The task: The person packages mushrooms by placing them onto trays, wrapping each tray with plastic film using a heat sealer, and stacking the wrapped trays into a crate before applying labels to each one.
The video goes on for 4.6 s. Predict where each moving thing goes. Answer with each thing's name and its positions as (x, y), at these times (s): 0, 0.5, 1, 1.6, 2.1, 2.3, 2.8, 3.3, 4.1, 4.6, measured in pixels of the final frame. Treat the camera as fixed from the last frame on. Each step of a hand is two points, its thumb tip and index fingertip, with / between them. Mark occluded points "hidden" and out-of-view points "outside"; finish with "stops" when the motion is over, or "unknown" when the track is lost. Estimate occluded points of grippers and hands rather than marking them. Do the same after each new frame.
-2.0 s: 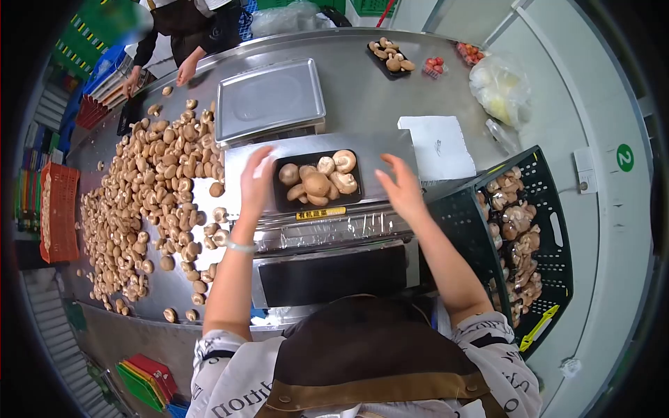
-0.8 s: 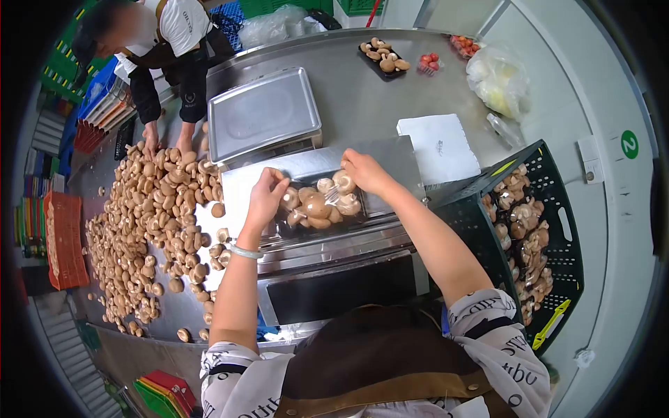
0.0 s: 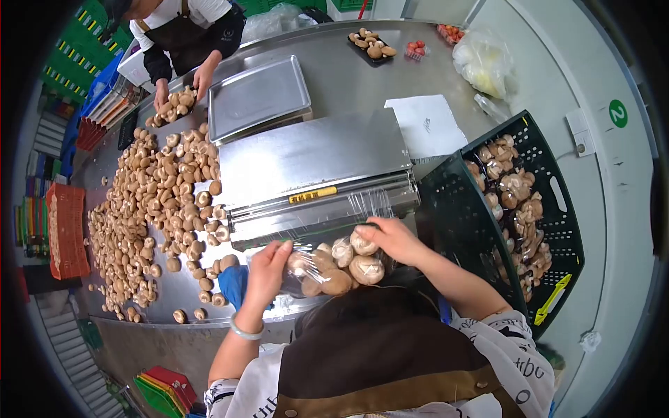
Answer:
black tray of mushrooms: (334, 266) (339, 267) (367, 272) (439, 359) (549, 276) (549, 253) (535, 245) stops
black tray of mushrooms: (174, 107) (174, 107) (174, 107) (174, 107) (174, 107) (174, 107) (174, 107) (174, 107) (255, 86) (303, 157)
clear plastic wrapping film: (332, 246) (328, 209) stops
left hand: (287, 244)/(291, 255) (295, 263)/(288, 264) (325, 250)/(330, 242) (442, 346)/(459, 323) (456, 299)/(460, 293) (460, 278)/(461, 276) (436, 274)/(436, 271) (198, 116)/(204, 120) (228, 88)/(231, 94) (265, 164)/(265, 163)
right hand: (359, 230)/(363, 226) (372, 248)/(378, 242) (421, 268)/(424, 266) (404, 322)/(400, 317) (566, 268)/(563, 254) (564, 248)/(563, 249) (551, 243)/(551, 248) (375, 141)/(370, 130) (288, 79)/(294, 72) (339, 147)/(343, 134)

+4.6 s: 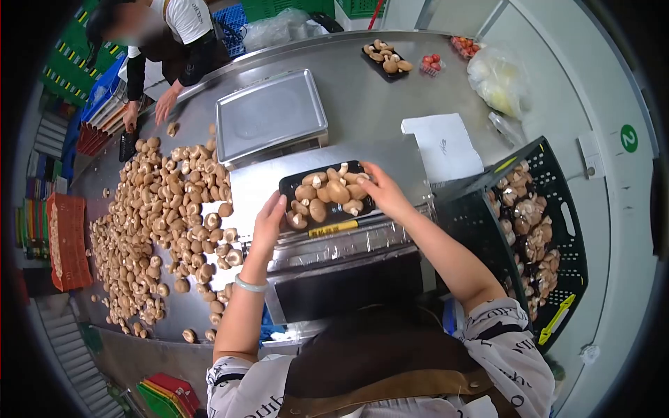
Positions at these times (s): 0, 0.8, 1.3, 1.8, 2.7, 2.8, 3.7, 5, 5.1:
black tray of mushrooms: (327, 195) (327, 199) (327, 199) (339, 236) (358, 288) (358, 288) (401, 298) (565, 320) (576, 311)
clear plastic wrapping film: (340, 243) (335, 235) (325, 205) (337, 235) stops
left hand: (284, 199)/(282, 194) (229, 249)/(232, 259) (291, 181)/(287, 179) (293, 225)/(294, 228) (312, 288)/(308, 287) (312, 285)/(309, 284) (342, 279)/(341, 269) (541, 295)/(548, 289) (554, 293)/(563, 287)
right hand: (362, 180)/(364, 165) (437, 211)/(434, 221) (350, 163)/(353, 160) (369, 206)/(370, 210) (389, 273)/(392, 264) (389, 272)/(391, 263) (459, 289)/(463, 291) (576, 329)/(586, 319) (581, 316)/(594, 317)

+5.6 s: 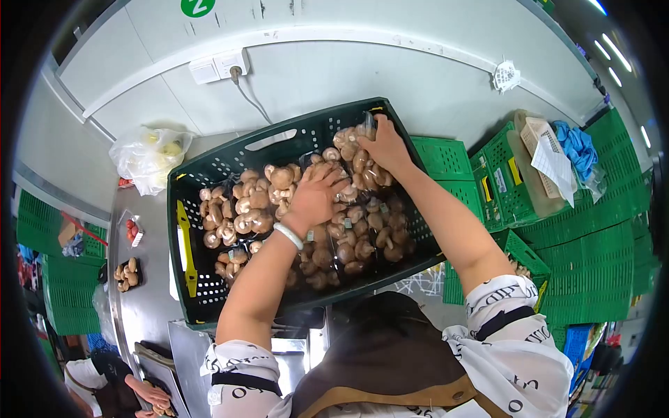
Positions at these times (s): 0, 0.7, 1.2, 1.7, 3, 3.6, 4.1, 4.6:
black tray of mushrooms: (160, 402) (160, 402) (160, 402) (160, 402) (160, 401) (204, 401) stops
clear plastic wrapping film: (249, 391) (249, 391) (249, 391) (249, 391) (249, 391) (249, 391) (250, 391) (211, 414)
left hand: (343, 208)/(347, 181) (301, 270)/(296, 247) outside outside (165, 412)/(157, 412) (215, 413)/(198, 414) outside outside
right hand: (361, 141)/(378, 121) (344, 150)/(349, 127) outside outside (155, 382)/(145, 375) (204, 374)/(188, 368) (227, 364)/(225, 355) (173, 380)/(179, 384)

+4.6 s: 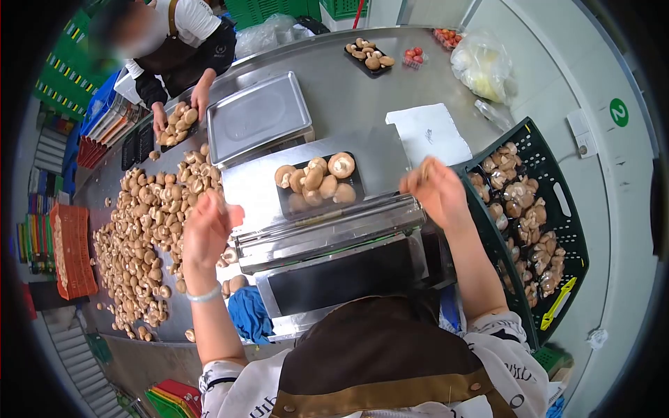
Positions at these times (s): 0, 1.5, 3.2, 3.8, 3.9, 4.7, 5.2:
black tray of mushrooms: (318, 184) (346, 282) (430, 373) (507, 195) (486, 195) hidden hidden
black tray of mushrooms: (179, 125) (179, 125) (179, 125) (179, 125) (179, 125) (179, 125) (225, 102)
clear plastic wrapping film: (322, 204) (328, 232) stops
left hand: (212, 199)/(219, 207) (305, 267)/(304, 281) (443, 369)/(454, 360) (425, 281)/(427, 278) (428, 281)/(429, 278) (222, 142)/(223, 141) (211, 122)/(208, 119)
right hand: (430, 166)/(421, 173) (370, 251)/(375, 256) (449, 348)/(439, 335) (537, 196)/(529, 189) (510, 189)/(505, 184) (465, 155)/(463, 149) (271, 106)/(274, 95)

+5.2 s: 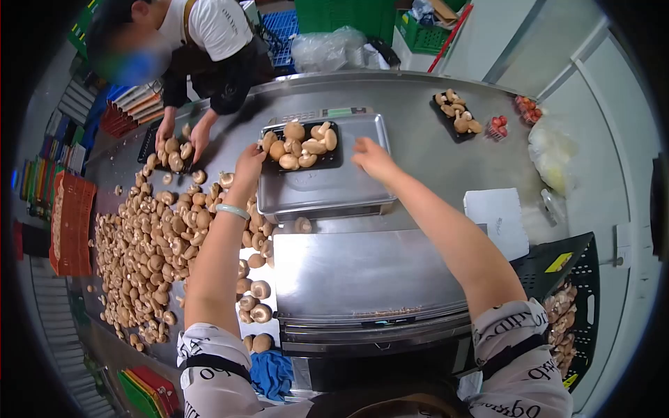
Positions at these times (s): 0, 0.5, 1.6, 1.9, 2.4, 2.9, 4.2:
black tray of mushrooms: (301, 145) (335, 180) (390, 287) (389, 286) (388, 284) (390, 288) (395, 281)
clear plastic wrapping film: (383, 319) (383, 319) (383, 319) (383, 319) (383, 319) (383, 319) (380, 275)
left hand: (265, 151)/(259, 143) (294, 203)/(285, 176) (353, 283)/(350, 267) (346, 281)/(347, 268) (386, 307)/(386, 266) (396, 318)/(387, 275) (354, 249)/(351, 250)
right hand: (354, 160)/(357, 142) (388, 198)/(384, 168) (436, 291)/(445, 264) (435, 294)/(447, 267) (406, 299)/(415, 264) (421, 294)/(428, 264) (435, 243)/(437, 238)

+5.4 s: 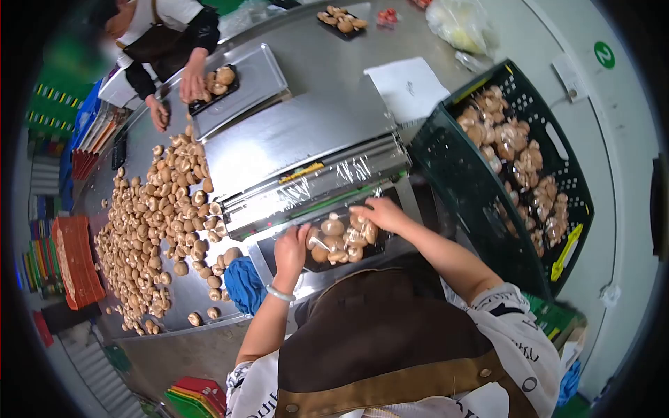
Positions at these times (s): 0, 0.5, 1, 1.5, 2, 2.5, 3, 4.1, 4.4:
black tray of mushrooms: (341, 238) (348, 240) (389, 239) (427, 318) (512, 206) (492, 166) (492, 167) hidden hidden
black tray of mushrooms: (212, 88) (212, 88) (212, 88) (212, 88) (212, 88) (212, 88) (212, 88) (213, 87) (225, 83)
left hand: (306, 226)/(299, 234) (282, 239)/(278, 239) (358, 213)/(372, 194) (431, 298)/(444, 271) (435, 254)/(440, 246) (430, 215)/(431, 212) (397, 207)/(399, 206) (191, 89)/(188, 96) (202, 87)/(202, 93)
right hand: (353, 210)/(368, 210) (408, 217)/(411, 213) (424, 234)/(425, 232) (419, 283)/(415, 287) (534, 220)/(530, 194) (507, 168)/(494, 168) (503, 177)/(497, 181) (241, 67)/(248, 65) (245, 66)/(249, 60)

